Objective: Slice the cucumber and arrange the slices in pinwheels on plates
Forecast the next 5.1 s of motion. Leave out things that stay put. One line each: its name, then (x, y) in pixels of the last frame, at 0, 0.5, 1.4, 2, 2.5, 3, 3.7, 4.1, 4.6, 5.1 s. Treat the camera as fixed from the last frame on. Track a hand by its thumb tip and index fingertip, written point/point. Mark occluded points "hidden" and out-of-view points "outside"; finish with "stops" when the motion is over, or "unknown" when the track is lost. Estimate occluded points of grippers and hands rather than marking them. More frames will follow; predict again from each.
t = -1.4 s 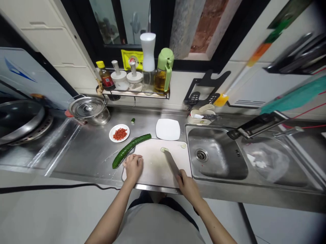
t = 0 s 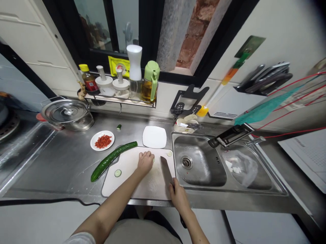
kitchen knife with black handle: (167, 174) (168, 176) (142, 178) (141, 177) (141, 177) (139, 176) (147, 186) (152, 185) (152, 182) (153, 182)
thin cucumber slice: (153, 159) (149, 164) (131, 168) (130, 168) (131, 167) (131, 168) (133, 168) (134, 170) (119, 173) (118, 173)
left hand: (152, 158)/(154, 159) (147, 162)/(150, 163) (130, 168)/(132, 164) (130, 167)/(132, 163) (131, 167)/(132, 163) (130, 167)/(132, 163) (132, 167)/(131, 166) (131, 168)/(133, 168) (116, 172)/(119, 170) (119, 169)/(120, 168)
right hand: (171, 184)/(171, 180) (171, 185)/(171, 181) (150, 187)/(148, 184) (148, 186)/(147, 181) (149, 186)/(146, 182) (148, 185)/(145, 181) (158, 199)/(153, 193) (158, 194)/(158, 190) (158, 190)/(158, 187) (158, 190)/(158, 186)

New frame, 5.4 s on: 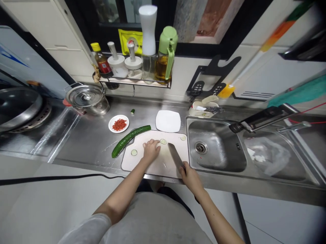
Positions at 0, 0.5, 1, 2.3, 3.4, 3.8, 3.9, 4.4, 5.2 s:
kitchen knife with black handle: (177, 159) (183, 161) (180, 160) (154, 159) (155, 161) (159, 165) (160, 166) stops
thin cucumber slice: (163, 142) (164, 142) (160, 143) (145, 150) (145, 150) (146, 150) (147, 150) (142, 153) (134, 152)
left hand: (159, 145)/(159, 142) (164, 142)/(166, 141) (160, 145)/(161, 146) (142, 151)/(145, 148) (143, 151)/(145, 148) (144, 150)/(145, 149) (144, 150)/(145, 149) (139, 153)/(142, 152) (134, 152)/(135, 151)
right hand: (181, 167)/(181, 164) (187, 170)/(187, 166) (184, 169)/(184, 166) (161, 167)/(160, 165) (163, 168)/(160, 166) (169, 176)/(165, 171) (170, 176)/(166, 172) stops

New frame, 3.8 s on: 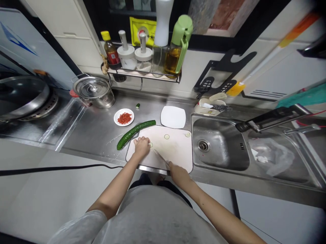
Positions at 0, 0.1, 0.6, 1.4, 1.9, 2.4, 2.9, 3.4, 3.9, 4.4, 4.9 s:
kitchen knife with black handle: (163, 159) (164, 160) (166, 161) (166, 160) (181, 156) (186, 159) (167, 153) (161, 153) (160, 152) stops
thin cucumber slice: (151, 144) (152, 145) (147, 147) (139, 146) (139, 147) (139, 147) hidden hidden hidden hidden hidden
thin cucumber slice: (167, 137) (167, 137) (167, 137) (167, 137) (167, 137) (167, 138) (152, 144) stops
left hand: (149, 144)/(150, 143) (149, 144)/(150, 144) (145, 147)/(147, 146) (139, 146)/(140, 145) (163, 138)/(163, 134) (167, 137)/(168, 137) (151, 143)/(151, 142) (148, 143)/(150, 141) stops
right hand: (173, 170)/(169, 166) (174, 170)/(170, 167) (175, 168)/(172, 167) (174, 168)/(172, 167) (186, 165)/(184, 161) (191, 168)/(190, 165) (174, 161)/(173, 158) (169, 160)/(166, 157) stops

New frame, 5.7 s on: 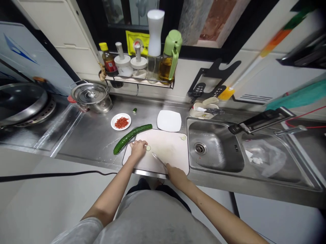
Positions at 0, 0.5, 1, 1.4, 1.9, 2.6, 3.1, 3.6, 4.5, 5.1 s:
kitchen knife with black handle: (161, 161) (181, 160) (184, 156) (184, 156) (184, 150) stops
white square plate: (169, 121) (169, 121) (169, 121) (169, 121) (169, 121) (170, 121) (171, 126) (160, 150) (159, 152) (157, 156)
thin cucumber slice: (148, 148) (149, 148) (149, 149) (150, 149) (150, 148) (151, 147) (150, 145) (143, 141) (149, 146) (157, 146)
left hand: (145, 146)/(147, 145) (146, 147)/(147, 145) (148, 147)/(149, 146) (148, 147)/(148, 146) (148, 148)/(149, 147) (148, 147)/(152, 144) (148, 144)/(150, 143) (143, 140)/(142, 138) (148, 145)/(148, 142) (156, 145)/(154, 143)
right hand: (171, 173)/(167, 167) (187, 167)/(187, 162) (183, 157)/(184, 162) (185, 159)/(187, 158) (187, 143)/(190, 140) (181, 121)/(181, 125) (181, 124)/(182, 129) (172, 148)/(175, 154) (172, 153)/(175, 153) (161, 144)/(159, 146)

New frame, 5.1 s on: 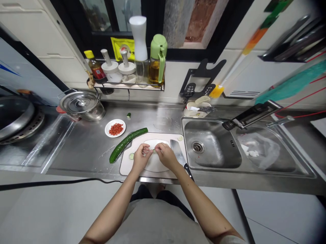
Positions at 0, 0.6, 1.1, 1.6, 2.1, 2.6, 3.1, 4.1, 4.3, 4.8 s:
thin cucumber slice: (153, 150) (155, 147) (156, 144) (156, 142) stops
left hand: (152, 150)/(150, 147) (156, 148)/(154, 151) (157, 146)/(155, 147) (154, 143)/(154, 144) (154, 143)/(156, 141) (154, 143)/(155, 141) (154, 143)/(155, 141) (144, 144)/(145, 142) (137, 148)/(137, 146) (130, 153)/(130, 152)
right hand: (157, 148)/(155, 150) (159, 149)/(157, 151) (158, 146)/(157, 148) (158, 143)/(157, 142) (158, 143)/(158, 144) (158, 143)/(158, 144) (159, 144)/(159, 144) (161, 143)/(161, 144) (158, 142)/(159, 143) (157, 142)/(158, 144)

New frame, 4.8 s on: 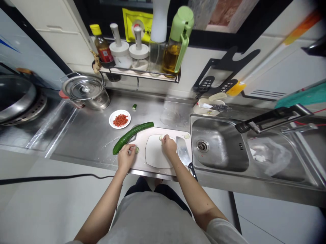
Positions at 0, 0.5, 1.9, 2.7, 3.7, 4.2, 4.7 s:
thin cucumber slice: hidden (136, 150) (136, 150) (136, 150) (156, 149) (164, 144) (163, 141)
thin cucumber slice: (137, 150) (159, 139) (163, 143) (162, 143) hidden hidden hidden
left hand: (134, 148)/(135, 146) (158, 140)/(160, 135) (159, 140)/(161, 135) (134, 151)/(134, 147) (150, 144)/(156, 147) (163, 152)/(161, 147) (160, 142)/(161, 139)
right hand: (163, 139)/(164, 140) (163, 139)/(164, 140) (166, 140)/(166, 138) (167, 149)/(166, 149) (159, 149)/(159, 151) (167, 150)/(167, 151) (167, 139)/(165, 140)

